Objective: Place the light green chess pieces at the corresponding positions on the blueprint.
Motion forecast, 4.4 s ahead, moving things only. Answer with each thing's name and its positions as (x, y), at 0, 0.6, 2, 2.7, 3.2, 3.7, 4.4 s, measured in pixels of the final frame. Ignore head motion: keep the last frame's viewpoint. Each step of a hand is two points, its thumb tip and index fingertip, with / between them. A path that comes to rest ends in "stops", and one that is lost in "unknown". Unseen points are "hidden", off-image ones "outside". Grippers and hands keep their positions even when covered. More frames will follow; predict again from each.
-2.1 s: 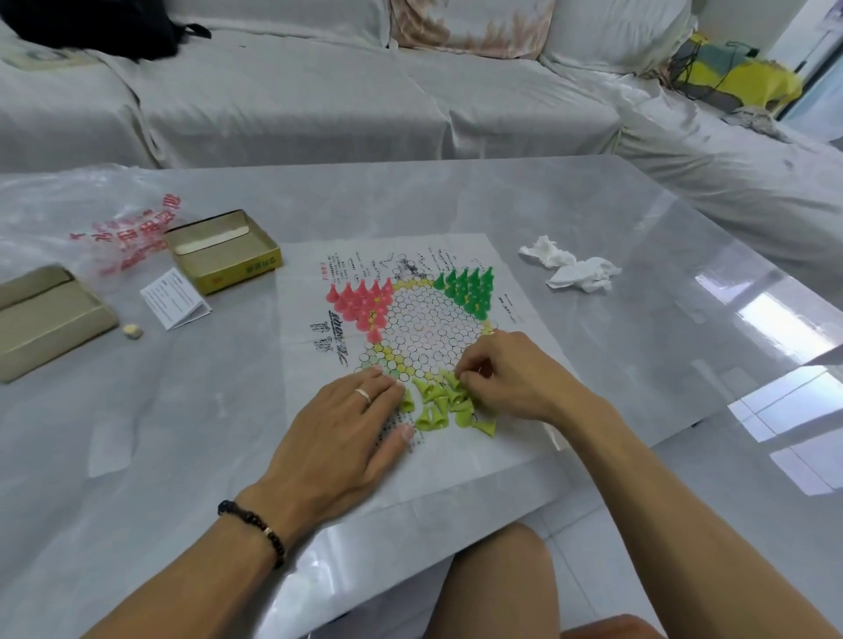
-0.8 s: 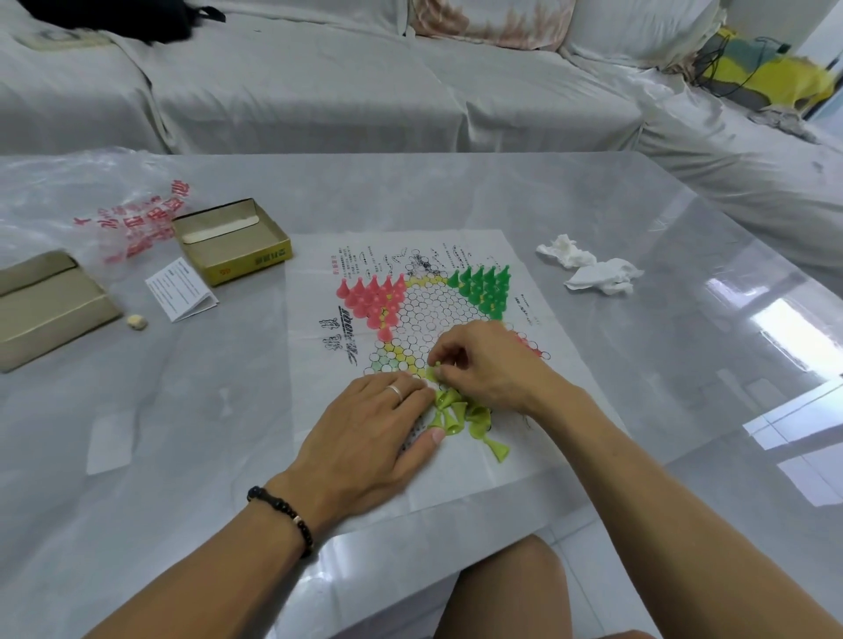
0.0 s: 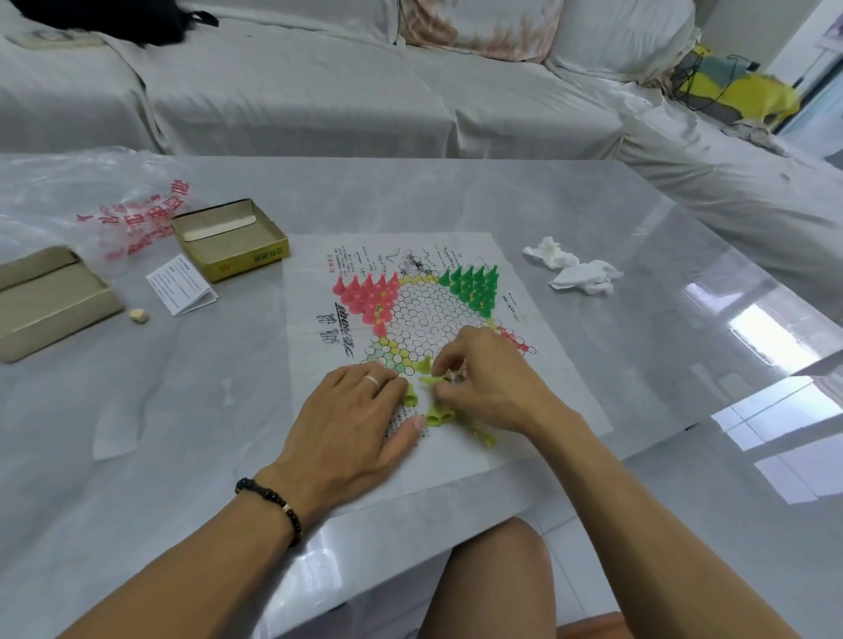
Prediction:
light green cone piece: (432, 381) (448, 356) hidden (440, 363) stops
light green cone piece: hidden hidden hidden (477, 332) (460, 357) (454, 360) hidden
left hand: (417, 415)/(396, 398) (421, 408)/(396, 393) (393, 431)/(366, 394) (432, 412)/(403, 397) (430, 407)/(400, 392) (429, 407)/(398, 393) (424, 415)/(391, 403)
right hand: (433, 382)/(432, 376) (448, 350)/(447, 348) (395, 382)/(387, 385) (478, 332)/(467, 326) (465, 351)/(458, 346) (455, 357)/(449, 347) (444, 391)/(436, 386)

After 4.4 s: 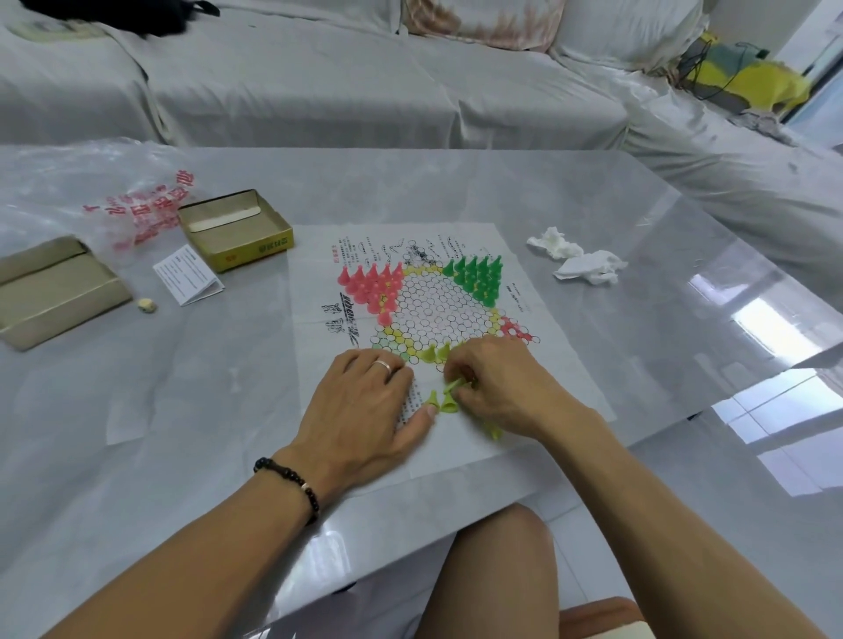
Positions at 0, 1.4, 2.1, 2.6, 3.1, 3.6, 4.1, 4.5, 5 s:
light green cone piece: (454, 383) (473, 348) stops
light green cone piece: hidden hidden (491, 371) (486, 345) stops
left hand: (429, 403)/(397, 391) (449, 410)/(423, 399) (455, 415)/(431, 401) (454, 416)/(430, 402) (453, 417)/(428, 403) (452, 413)/(426, 403) (437, 408)/(408, 404) (429, 408)/(404, 407) (415, 412)/(405, 407)
right hand: (449, 380)/(440, 374) (475, 345)/(476, 342) (491, 360)/(486, 362) (495, 329)/(486, 329) (512, 370)/(506, 359) (499, 343)/(489, 343) (459, 356)/(442, 352) (451, 355)/(439, 342) (435, 393)/(439, 386)

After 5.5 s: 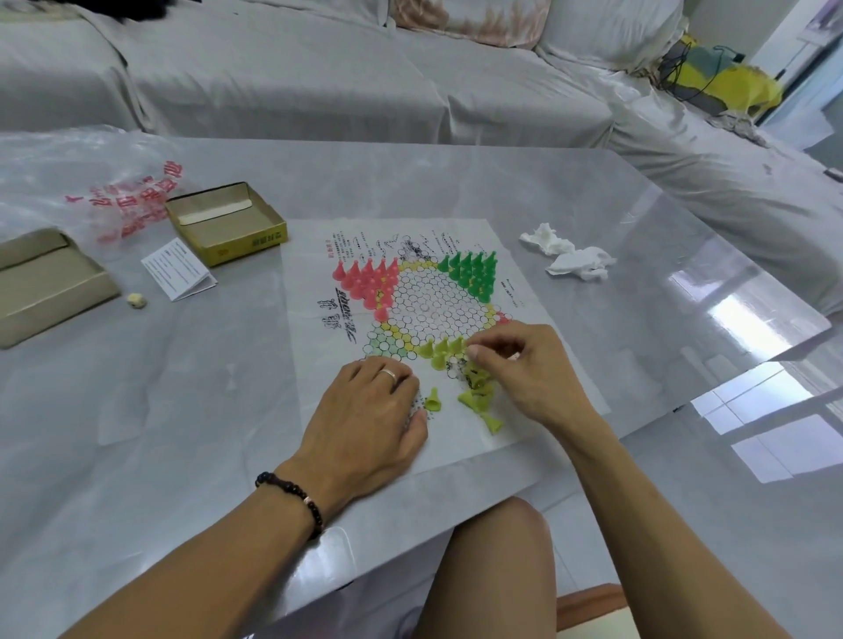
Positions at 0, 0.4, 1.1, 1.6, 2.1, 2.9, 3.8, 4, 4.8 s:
left hand: (418, 409)/(405, 398) (419, 409)/(404, 397) (418, 411)/(402, 400) (402, 411)/(395, 401) (425, 412)/(411, 404) (430, 412)/(415, 405) (438, 411)/(421, 404) (446, 413)/(428, 405) (442, 414)/(427, 404)
right hand: (471, 347)/(465, 345) (473, 348)/(464, 327) (464, 354)/(463, 354) (441, 378)/(438, 386) (496, 337)/(489, 335) (473, 347)/(466, 342) (501, 342)/(487, 331) (502, 342)/(492, 336) (488, 345)/(482, 336)

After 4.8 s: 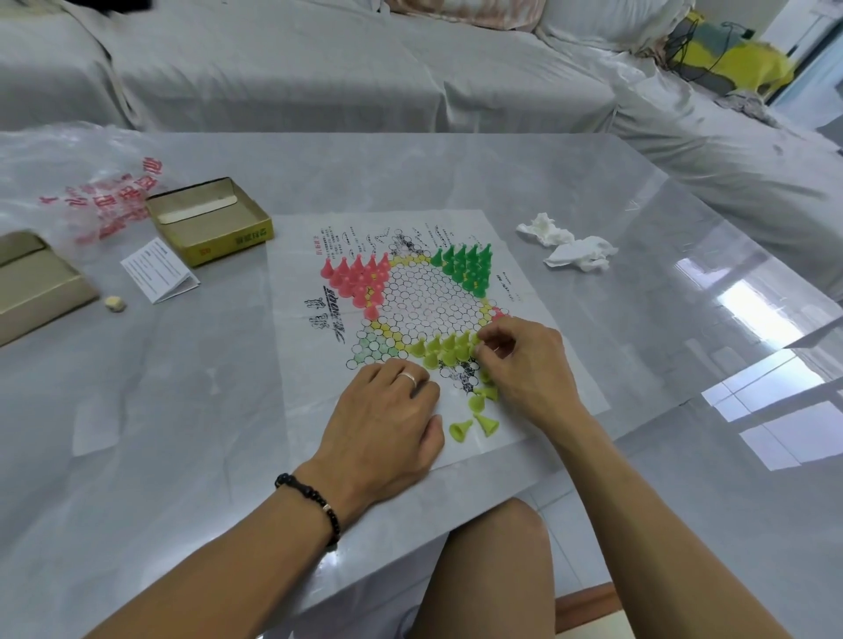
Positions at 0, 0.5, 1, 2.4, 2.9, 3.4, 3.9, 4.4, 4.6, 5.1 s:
light green cone piece: hidden (488, 377) (490, 353) (441, 373) stops
light green cone piece: (460, 431) (460, 431) (460, 431) (460, 431) (467, 386) (476, 365) (460, 366) stops
light green cone piece: hidden hidden hidden hidden hidden hidden hidden (485, 390) (487, 394) (486, 371)
left hand: (434, 416)/(419, 405) (416, 426)/(404, 406) (409, 423)/(398, 397) (402, 425)/(391, 388) stops
right hand: (482, 342)/(476, 333) (499, 374)/(485, 364) (496, 347)/(480, 345) (468, 430)/(451, 415) (469, 386)/(464, 382) (493, 358)/(468, 351) (477, 358)/(461, 346) (497, 392)/(481, 375) (490, 388)/(484, 381) (494, 364)/(488, 364)

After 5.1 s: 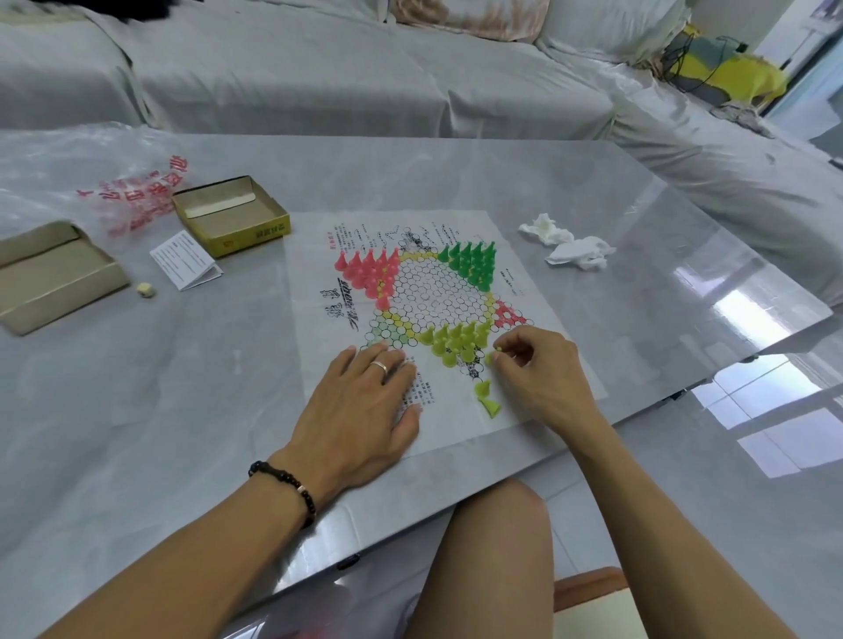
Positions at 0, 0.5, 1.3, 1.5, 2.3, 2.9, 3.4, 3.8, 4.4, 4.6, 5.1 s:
light green cone piece: (482, 389) (482, 389) (468, 368) (465, 368) (464, 370) (464, 370) (464, 370) (464, 370) (464, 370) (464, 370) hidden
light green cone piece: (491, 407) (491, 407) (491, 407) (492, 397) (494, 358) (482, 367) (478, 367) (478, 367) (478, 367) (478, 367) hidden
light green cone piece: hidden hidden hidden (517, 338) (517, 338) (522, 339) (526, 339) (512, 360) (481, 381) stops
right hand: (498, 351)/(493, 351) (499, 349)/(489, 338) (477, 358)/(468, 358) (470, 360)/(464, 356) (493, 362)/(491, 361) (493, 368)/(485, 359) (515, 349)/(504, 340) (509, 360)/(507, 356) (482, 379)/(479, 377) (489, 375)/(491, 363) (454, 365)/(454, 354)

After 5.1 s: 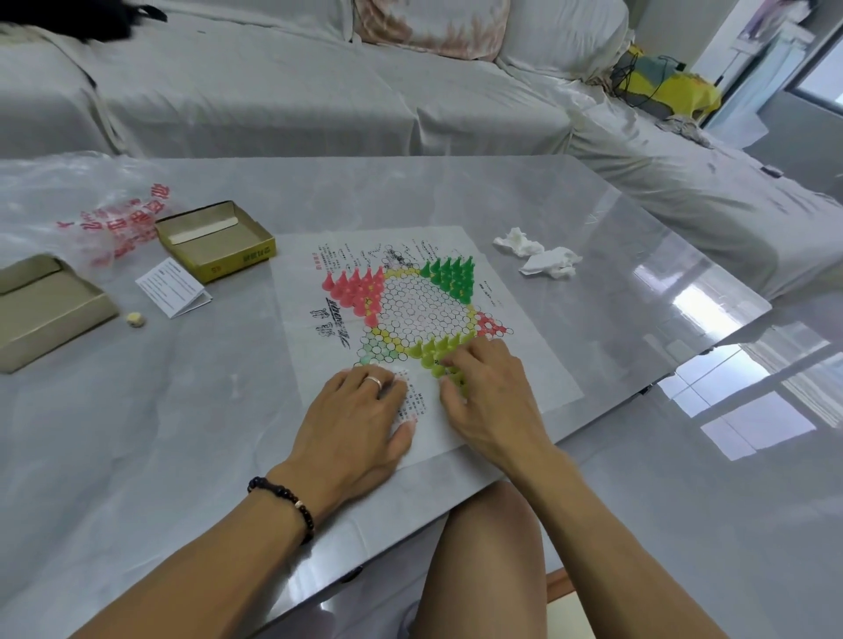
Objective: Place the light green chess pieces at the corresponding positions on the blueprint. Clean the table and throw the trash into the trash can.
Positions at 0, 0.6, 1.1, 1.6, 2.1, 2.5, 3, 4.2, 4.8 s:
white folded instruction leaflet: (173, 287) (173, 287) (173, 287) (166, 301) (141, 313) (177, 287) (155, 315) hidden hidden
plain cardboard box base: (46, 311) (46, 311) (46, 311) (46, 311) (31, 301) (79, 309) (145, 314) (138, 332) (138, 332)
yellow printed box lid: (216, 240) (216, 240) (216, 240) (216, 240) (216, 240) (216, 240) (216, 240) (192, 265) (183, 301)
left hand: (408, 422)/(395, 391) (254, 390)/(243, 359) (150, 349)/(147, 325) (111, 353)/(131, 355) (57, 332)/(50, 331) (78, 335)/(82, 344) (141, 357)/(136, 340) (118, 220)/(104, 238) (130, 276)/(112, 314)
right hand: (445, 376)/(443, 366) (304, 343)/(308, 328) (171, 294)/(201, 300) (199, 312)/(198, 315) (192, 315)/(177, 314) (218, 295)/(211, 274) (188, 284)/(182, 281) (212, 249)/(210, 245) (195, 277)/(205, 307)

